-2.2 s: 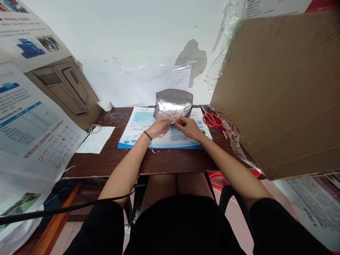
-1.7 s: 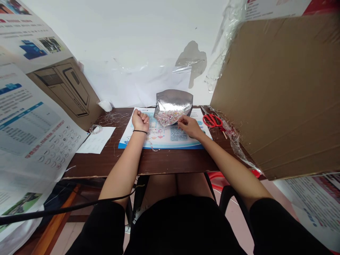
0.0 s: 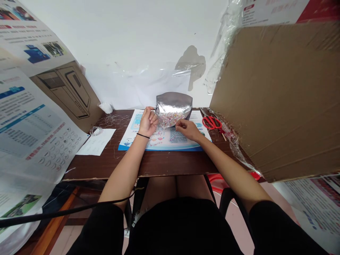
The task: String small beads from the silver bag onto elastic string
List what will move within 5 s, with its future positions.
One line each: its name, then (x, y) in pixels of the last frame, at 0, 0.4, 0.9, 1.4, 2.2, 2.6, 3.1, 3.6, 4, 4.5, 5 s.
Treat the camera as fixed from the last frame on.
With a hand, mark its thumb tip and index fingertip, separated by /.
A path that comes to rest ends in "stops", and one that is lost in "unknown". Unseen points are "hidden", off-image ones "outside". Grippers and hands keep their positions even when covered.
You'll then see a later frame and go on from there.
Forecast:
left hand: (148, 105)/(152, 109) (152, 107)/(156, 111) (147, 105)/(152, 109) (153, 107)/(157, 112) (167, 117)/(167, 122) (161, 113)/(164, 117) (160, 109)/(171, 118) (161, 111)/(168, 118) (177, 128)/(177, 131) (170, 122)/(170, 126) (164, 116)/(165, 119)
right hand: (177, 128)/(178, 129) (177, 135)/(174, 135) (174, 132)/(173, 135) (173, 129)/(172, 130) (175, 124)/(176, 127) (192, 115)/(192, 117) (174, 126)/(173, 120) (175, 126)/(175, 131) (178, 122)/(179, 127) (187, 115)/(187, 119) (186, 125)/(186, 119)

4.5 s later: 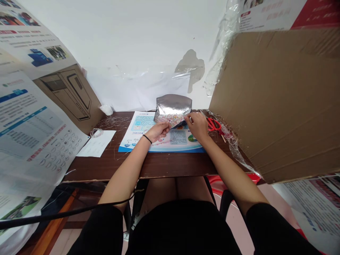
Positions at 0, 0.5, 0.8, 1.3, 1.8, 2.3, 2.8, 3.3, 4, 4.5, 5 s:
beaded elastic string: (164, 138) (163, 136) (163, 139) (162, 135) (162, 139) (160, 139) (157, 136) (157, 132) (159, 138) (159, 133) (162, 112)
left hand: (170, 124)/(170, 127) (164, 118)/(165, 121) (177, 128)/(173, 134) (166, 122)/(164, 128) (175, 134)/(170, 139) (165, 133)/(158, 133) (159, 116)/(158, 122) (159, 114)/(159, 119) (163, 133)/(158, 134) (162, 115)/(159, 119) (162, 96)/(161, 98)
right hand: (186, 116)/(187, 121) (186, 126)/(186, 120) (175, 133)/(173, 126) (181, 127)/(180, 129) (174, 134)/(173, 134) (177, 128)/(176, 130) (176, 132)/(176, 133) stops

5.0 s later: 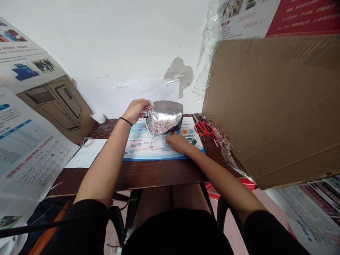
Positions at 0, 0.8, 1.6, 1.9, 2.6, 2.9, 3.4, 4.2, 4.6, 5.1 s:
beaded elastic string: (151, 120) hidden (151, 88) (149, 78) (146, 109) (150, 133) (164, 130) (167, 130) (163, 132) (162, 136)
right hand: (167, 140)/(168, 141) (166, 139)/(168, 140) (166, 140)/(167, 141) (166, 141)/(168, 142) (166, 140)/(167, 141) (169, 133)/(170, 134) (170, 131)/(171, 132) (174, 129)/(174, 131) (169, 130)/(169, 135) (167, 139)/(165, 135)

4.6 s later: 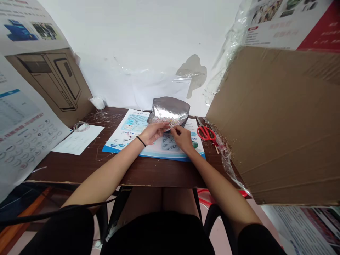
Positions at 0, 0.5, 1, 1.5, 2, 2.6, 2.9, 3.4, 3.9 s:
left hand: (166, 124)/(169, 124) (168, 126)/(166, 129) (171, 129)/(171, 132) (173, 133)/(172, 136) (171, 131)/(174, 130) (171, 132)/(171, 130) (171, 131)/(172, 131) stops
right hand: (172, 128)/(171, 133) (169, 138)/(167, 133) (173, 128)/(170, 126) (172, 131)/(171, 131) (176, 127)/(175, 129) (176, 129)/(171, 130) (175, 129)/(171, 128) (174, 129)/(171, 131) (173, 130)/(171, 133)

